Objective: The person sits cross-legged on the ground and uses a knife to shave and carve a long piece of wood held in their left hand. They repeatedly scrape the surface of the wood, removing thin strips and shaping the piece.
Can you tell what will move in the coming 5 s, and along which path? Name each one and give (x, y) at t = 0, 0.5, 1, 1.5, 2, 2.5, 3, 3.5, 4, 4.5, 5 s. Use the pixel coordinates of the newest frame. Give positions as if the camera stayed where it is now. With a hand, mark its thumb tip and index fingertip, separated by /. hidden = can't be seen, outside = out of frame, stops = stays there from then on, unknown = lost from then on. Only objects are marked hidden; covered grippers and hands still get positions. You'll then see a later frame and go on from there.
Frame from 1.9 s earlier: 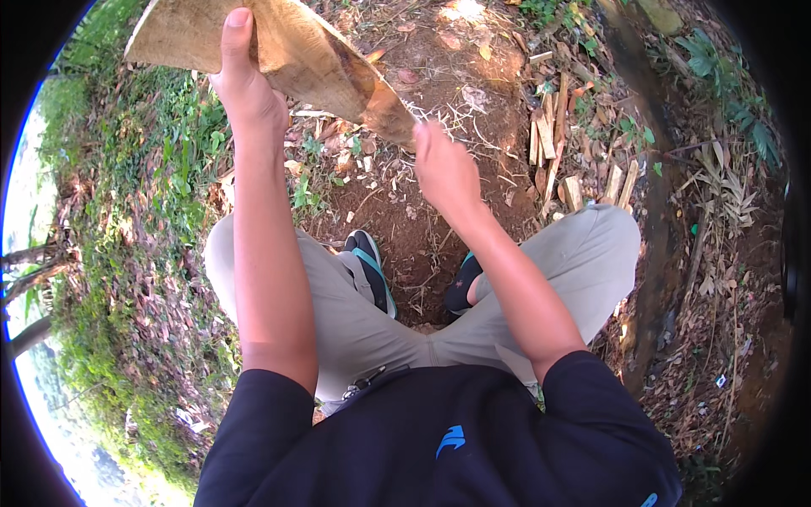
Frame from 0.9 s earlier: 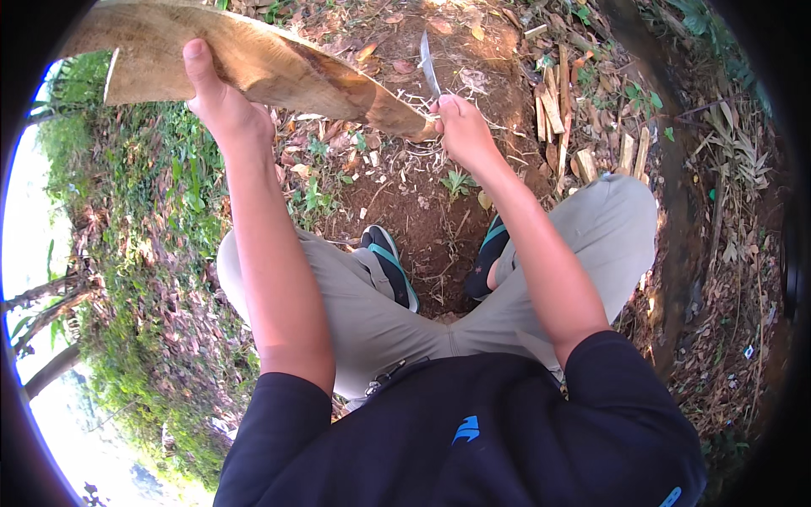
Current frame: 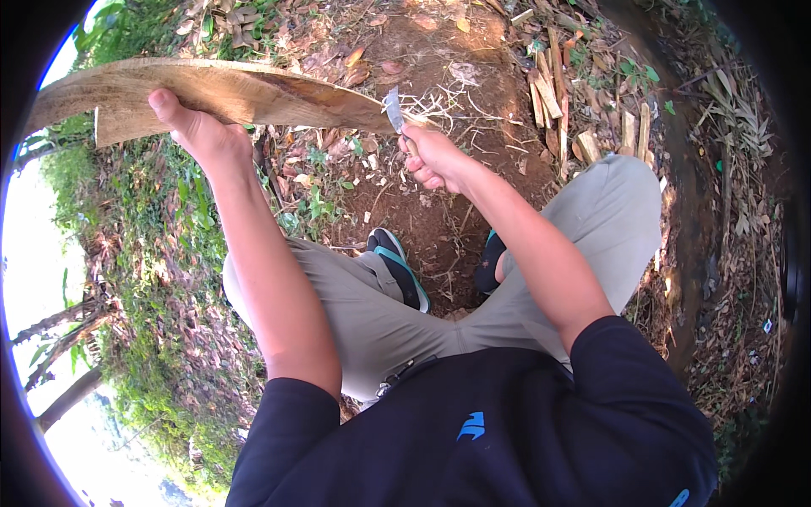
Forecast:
small curved knife: (398, 122) (403, 115) (396, 120) (451, 77) (393, 123) (445, 86) (395, 123) (393, 123) (425, 92) (394, 125) (392, 124)
left hand: (154, 102)/(171, 77) (151, 101)/(170, 74) (142, 119)/(159, 91) (142, 112)/(163, 81) (143, 112)/(166, 81) (143, 112)/(162, 84) (142, 112)/(157, 86) (139, 127)/(154, 96) (140, 110)/(158, 84) unknown
right hand: (406, 127)/(408, 150) (410, 121)/(409, 141) (401, 129)/(409, 150) (450, 85)/(441, 102) (399, 128)/(403, 148) (440, 98)/(431, 113) (398, 127)/(403, 147) (398, 133)/(410, 153) (425, 100)/(421, 122) (400, 130)/(407, 149) (396, 136)/(404, 156)

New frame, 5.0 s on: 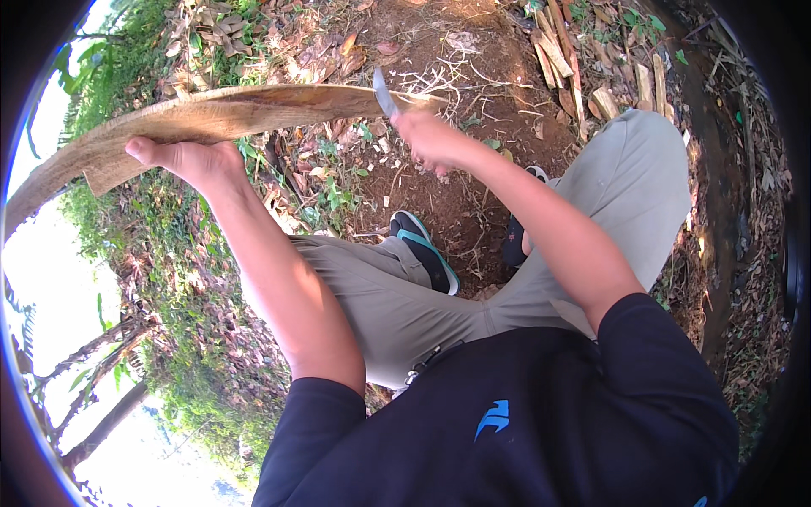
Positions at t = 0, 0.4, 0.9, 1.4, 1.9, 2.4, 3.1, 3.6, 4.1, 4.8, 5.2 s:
small curved knife: (390, 106) (393, 106) (396, 105) (409, 70) (397, 108) (453, 72) (452, 60) (391, 103) (390, 110) (391, 110) (399, 91)
left hand: (130, 152)/(145, 119) (130, 148)/(147, 115) (134, 168)/(146, 136) (132, 152)/(147, 112) (130, 150)/(150, 112) (132, 151)/(148, 113) (132, 146)/(146, 112) (132, 142)/(150, 97) (130, 155)/(147, 117) (130, 150)/(146, 117) (130, 143)/(151, 103)
right hand: (396, 118)/(409, 137) (399, 106)/(410, 128) (408, 114)/(424, 134) (410, 78)/(413, 102) (401, 118)/(408, 137) (431, 88)/(426, 107) (441, 72)/(434, 92) (394, 107)/(403, 124) (394, 123)/(401, 141) (390, 124)/(397, 145) (401, 106)/(401, 126)

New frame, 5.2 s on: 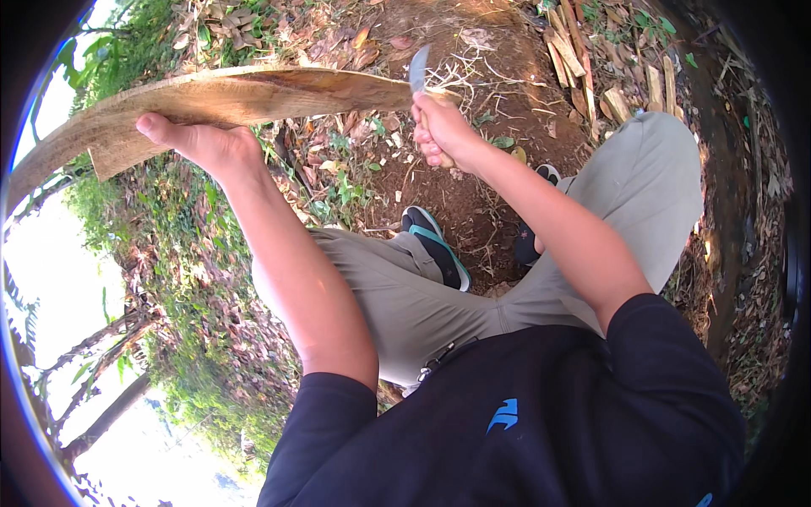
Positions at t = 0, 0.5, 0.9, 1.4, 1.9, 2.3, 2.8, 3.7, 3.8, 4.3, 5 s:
long carved wooden plank: (203, 99) (205, 104) (204, 105) (207, 98) (205, 100) (202, 101) (195, 90) (222, 90) (227, 89) (212, 103) (232, 115)
small curved knife: (417, 85) (412, 99) (451, 53) (409, 97) (406, 105) (407, 86) (415, 100) (491, 79) (494, 80) (426, 93) (421, 100)
left hand: (141, 128)/(162, 90) (137, 140)/(154, 105) (140, 141)/(161, 94) (138, 131)/(157, 100) unknown
right hand: (418, 100)/(418, 120) (415, 107)/(424, 125) (449, 66)/(443, 85) (411, 97)/(418, 115) (407, 119)/(417, 136) (413, 90)/(419, 110) (422, 108)/(431, 119) (502, 96)/(509, 89) (501, 86)/(511, 81) (440, 100)/(449, 112) (435, 122)/(438, 121)

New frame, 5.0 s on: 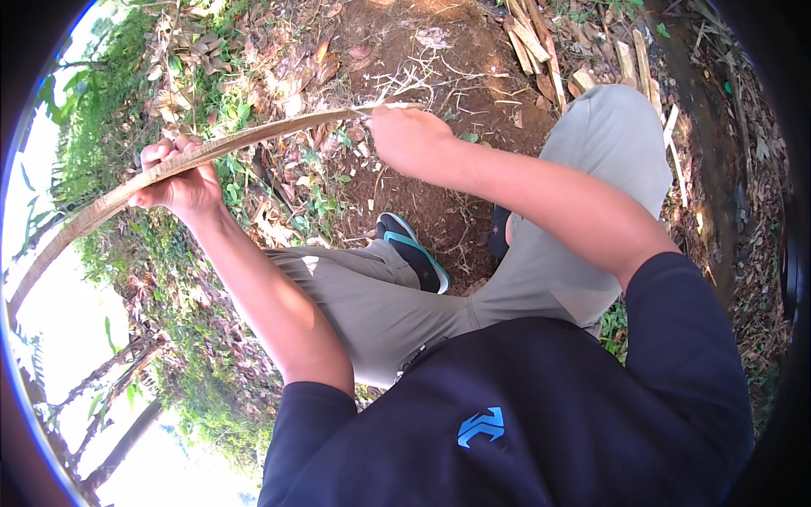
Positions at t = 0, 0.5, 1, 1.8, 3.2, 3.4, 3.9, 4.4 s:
long carved wooden plank: (193, 157) (192, 160) (195, 160) (189, 156) (192, 182) (190, 185) stops
small curved knife: (369, 113) (374, 110) (374, 114) (375, 107) (389, 131) (376, 133) stops
left hand: (131, 218)/(157, 153) (135, 222)/(158, 161) (133, 211)/(158, 151) (136, 205)/(165, 145) (153, 172)/(156, 160) (151, 171)/(157, 167) (129, 191)/(158, 169) (132, 184)/(153, 168)
right hand: (385, 133)/(389, 130) (391, 137)/(393, 134) (397, 128)/(402, 127) (406, 130)/(407, 131) (402, 139)/(410, 154) (391, 140)/(397, 151) (391, 144)/(401, 153) (386, 136)/(403, 154)

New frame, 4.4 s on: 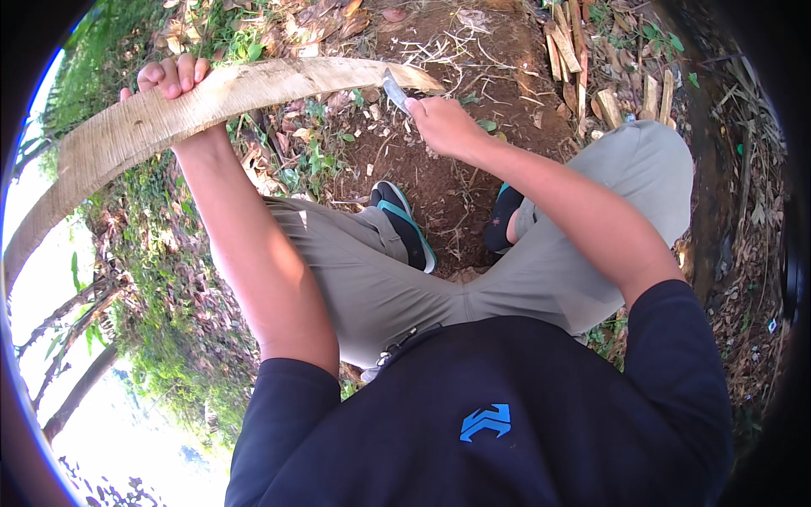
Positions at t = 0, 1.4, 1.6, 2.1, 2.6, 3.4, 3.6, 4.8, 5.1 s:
long carved wooden plank: (184, 112) (183, 115) (183, 114) (184, 111) (183, 110) (183, 100) (185, 99) (211, 42) (264, 58)
small curved knife: (402, 100) (402, 89) (415, 73) (394, 94) (383, 104) (378, 81) (394, 76) (390, 63) (374, 54)
left hand: (122, 96)/(152, 80) (128, 96)/(149, 83) (129, 94)/(150, 81) (129, 91)/(149, 83) (123, 92)/(147, 79) (112, 151)/(154, 97) (100, 169)/(152, 101) (134, 95)/(175, 41) (131, 63)/(155, 34)
right hand: (412, 101)/(423, 124) (415, 101)/(428, 106) (431, 97)/(439, 88) (416, 121)/(421, 113) (412, 131)/(400, 105) (414, 114)/(400, 83) (421, 97)/(404, 76) (432, 93)/(420, 75) (406, 77)/(398, 61)

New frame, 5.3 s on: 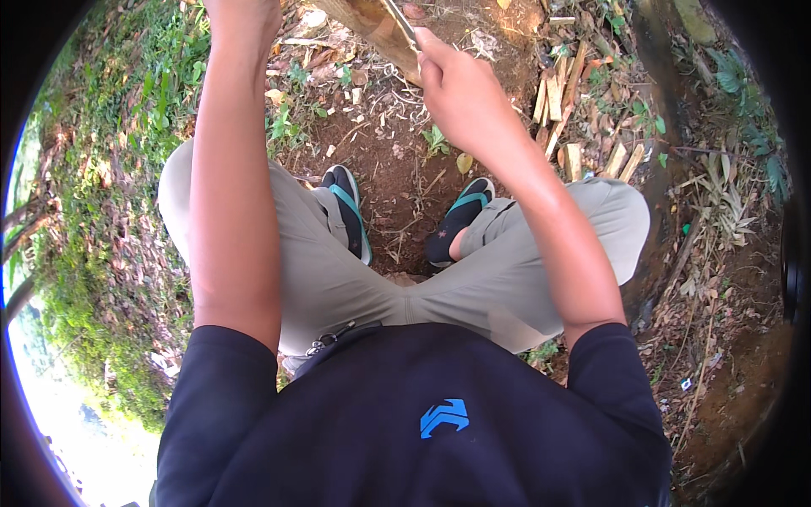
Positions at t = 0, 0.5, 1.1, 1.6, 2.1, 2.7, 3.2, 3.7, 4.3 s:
long carved wooden plank: (348, 11) outside (335, 4) outside outside outside outside outside outside
small curved knife: (408, 32) (405, 29) (401, 28) (408, 39) (393, 32) (431, 59) (404, 46) (392, 45) (423, 61)
right hand: (428, 58)/(422, 42) (422, 50)/(418, 32) (423, 49)/(416, 38) (421, 59)/(414, 39) (425, 70)/(416, 60) (437, 91)/(424, 74) (427, 78)/(414, 49) (426, 86)/(412, 61) (432, 88)/(419, 63)

